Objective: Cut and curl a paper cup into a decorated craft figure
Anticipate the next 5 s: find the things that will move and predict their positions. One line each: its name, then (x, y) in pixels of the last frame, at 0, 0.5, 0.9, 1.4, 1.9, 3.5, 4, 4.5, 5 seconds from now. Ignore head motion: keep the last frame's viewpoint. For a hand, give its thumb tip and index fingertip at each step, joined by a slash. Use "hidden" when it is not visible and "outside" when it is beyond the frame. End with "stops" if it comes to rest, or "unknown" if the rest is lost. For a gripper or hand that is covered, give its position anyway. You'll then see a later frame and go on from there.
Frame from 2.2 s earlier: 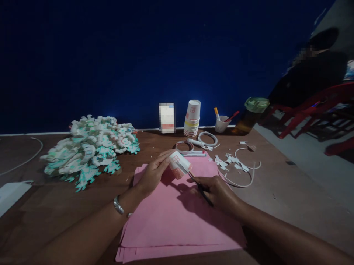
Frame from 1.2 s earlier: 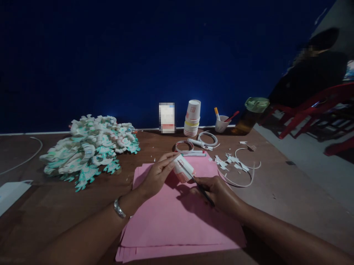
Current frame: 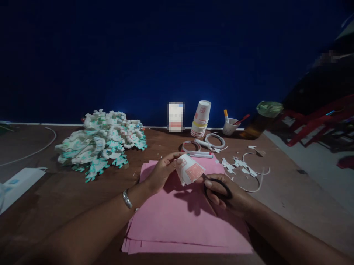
white paper cup cut into strips: (189, 170) (191, 169) (192, 169) (186, 165) (178, 153) (177, 179) (180, 184) (178, 184) (181, 186)
black-handled scissors: (210, 183) (209, 184) (206, 187) (206, 187) (218, 167) (231, 177) stops
left hand: (182, 160)/(187, 155) (183, 160)/(188, 154) (200, 192)/(189, 150) (182, 166)/(187, 152) (173, 152)/(178, 146) (175, 190)/(170, 162) (181, 203)/(181, 203) (174, 201)/(191, 201) (180, 200)/(188, 205)
right hand: (203, 181)/(196, 185) (202, 183)/(201, 190) (195, 191)/(194, 191) (196, 189)/(192, 181) (213, 172)/(214, 164) (229, 174)/(219, 166) (186, 196)/(183, 195) (195, 195)/(185, 186) (200, 192)/(186, 188)

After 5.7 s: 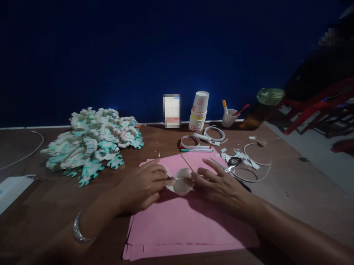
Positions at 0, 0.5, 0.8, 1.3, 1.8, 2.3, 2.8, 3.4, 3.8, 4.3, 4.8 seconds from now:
white paper cup cut into strips: (182, 183) (182, 182) (181, 183) (182, 180) (184, 181) (182, 181) (183, 181) (186, 186) (191, 188) stops
left hand: (159, 192)/(176, 186) (166, 192)/(161, 196) (162, 190)/(161, 194) (172, 205)/(165, 194) (173, 208)/(162, 197) (175, 214)/(162, 200) (176, 214)/(162, 201) (178, 202)/(181, 198) (185, 204)/(182, 202) (186, 204)/(185, 205) (185, 203)/(189, 201)
right hand: (197, 189)/(193, 187) (199, 192)/(195, 189) (200, 193)/(192, 189) (193, 207)/(189, 190) (193, 209)/(186, 186) (193, 207)/(186, 186) (191, 206)/(183, 187) (201, 191)/(189, 179) (197, 197)/(190, 188) (200, 202)/(191, 192) (195, 205)/(193, 202)

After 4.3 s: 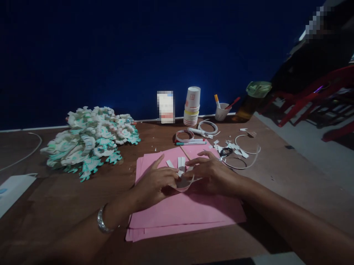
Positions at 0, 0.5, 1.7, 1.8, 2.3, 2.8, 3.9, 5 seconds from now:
white paper cup cut into strips: (183, 177) (184, 178) (182, 188) (182, 185) (181, 183) (182, 183) (182, 165) (187, 158)
left hand: (180, 191)/(179, 192) (179, 191)/(183, 189) (170, 190)/(176, 191) (170, 187)/(176, 187) (166, 190)/(178, 187) (166, 194)/(181, 190) (162, 172)/(157, 182) (186, 158)/(186, 161)
right hand: (192, 189)/(184, 181) (188, 192)/(186, 189) (193, 194)/(180, 192) (193, 190)/(181, 188) (194, 183)/(184, 182) (194, 184)/(180, 184) (200, 169)/(192, 171) (193, 168)/(186, 158)

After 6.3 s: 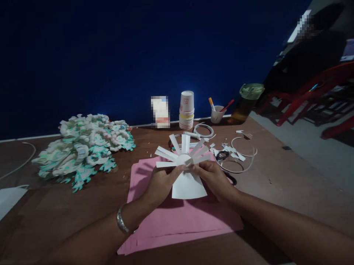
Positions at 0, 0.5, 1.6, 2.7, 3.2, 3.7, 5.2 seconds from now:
white paper cup cut into strips: (185, 167) (184, 166) (184, 162) (181, 162) (186, 166) (186, 168) (187, 164)
left hand: (185, 166)/(185, 174) (184, 163)/(185, 171) (183, 165)/(184, 165) (183, 166)/(183, 164) (191, 177)/(191, 177) (191, 180)/(191, 183) (186, 171)/(188, 172)
right hand: (188, 167)/(190, 175) (188, 172)/(189, 172) (189, 169)/(191, 171) (189, 174)/(192, 178) (191, 169)/(196, 175) stops

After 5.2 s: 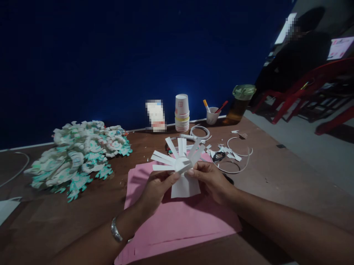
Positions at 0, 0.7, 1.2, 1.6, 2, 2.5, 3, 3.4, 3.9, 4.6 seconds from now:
white paper cup cut into strips: (183, 167) (189, 172) (192, 171) (190, 171) (189, 169) (187, 170) (186, 169) (178, 163) (175, 172) (174, 172)
left hand: (182, 175)/(184, 176) (188, 181)/(189, 184) (189, 180)/(190, 183) unknown
right hand: (188, 172)/(192, 176) (185, 177)/(182, 172) (186, 172)/(182, 170) (185, 173)/(182, 169) (186, 168)/(181, 169) (187, 169)/(184, 172) (187, 168)/(182, 167) (187, 170)/(192, 176) (182, 176)/(186, 181) (184, 180)/(186, 183)

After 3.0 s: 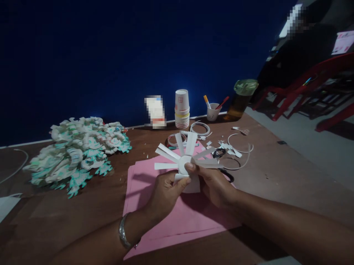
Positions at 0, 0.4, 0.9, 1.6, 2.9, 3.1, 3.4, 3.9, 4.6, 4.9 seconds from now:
white paper cup cut into strips: (186, 166) (177, 159) (175, 169) (174, 168) (177, 170) (177, 163) (174, 160) (168, 158) stops
black-handled scissors: (219, 162) (219, 162) (219, 162) (219, 162) (219, 162) (219, 162) (219, 162) (219, 162) (211, 165) (212, 166)
left hand: (190, 179)/(187, 186) (182, 171)/(183, 169) (182, 168)/(182, 168) (182, 167)/(181, 169) (181, 169)/(183, 170) (182, 170)/(185, 165) (180, 168)/(178, 164) (174, 167)/(171, 161) (173, 166)/(176, 161) (174, 167)/(175, 162)
right hand: (187, 165)/(182, 163) (186, 167)/(192, 173) (181, 173)/(185, 178) (183, 176)/(185, 180) (180, 181)/(189, 186) (183, 172)/(189, 181) (186, 166)/(186, 176) (219, 175)/(209, 173) (231, 170)/(213, 167) (230, 170)/(212, 167)

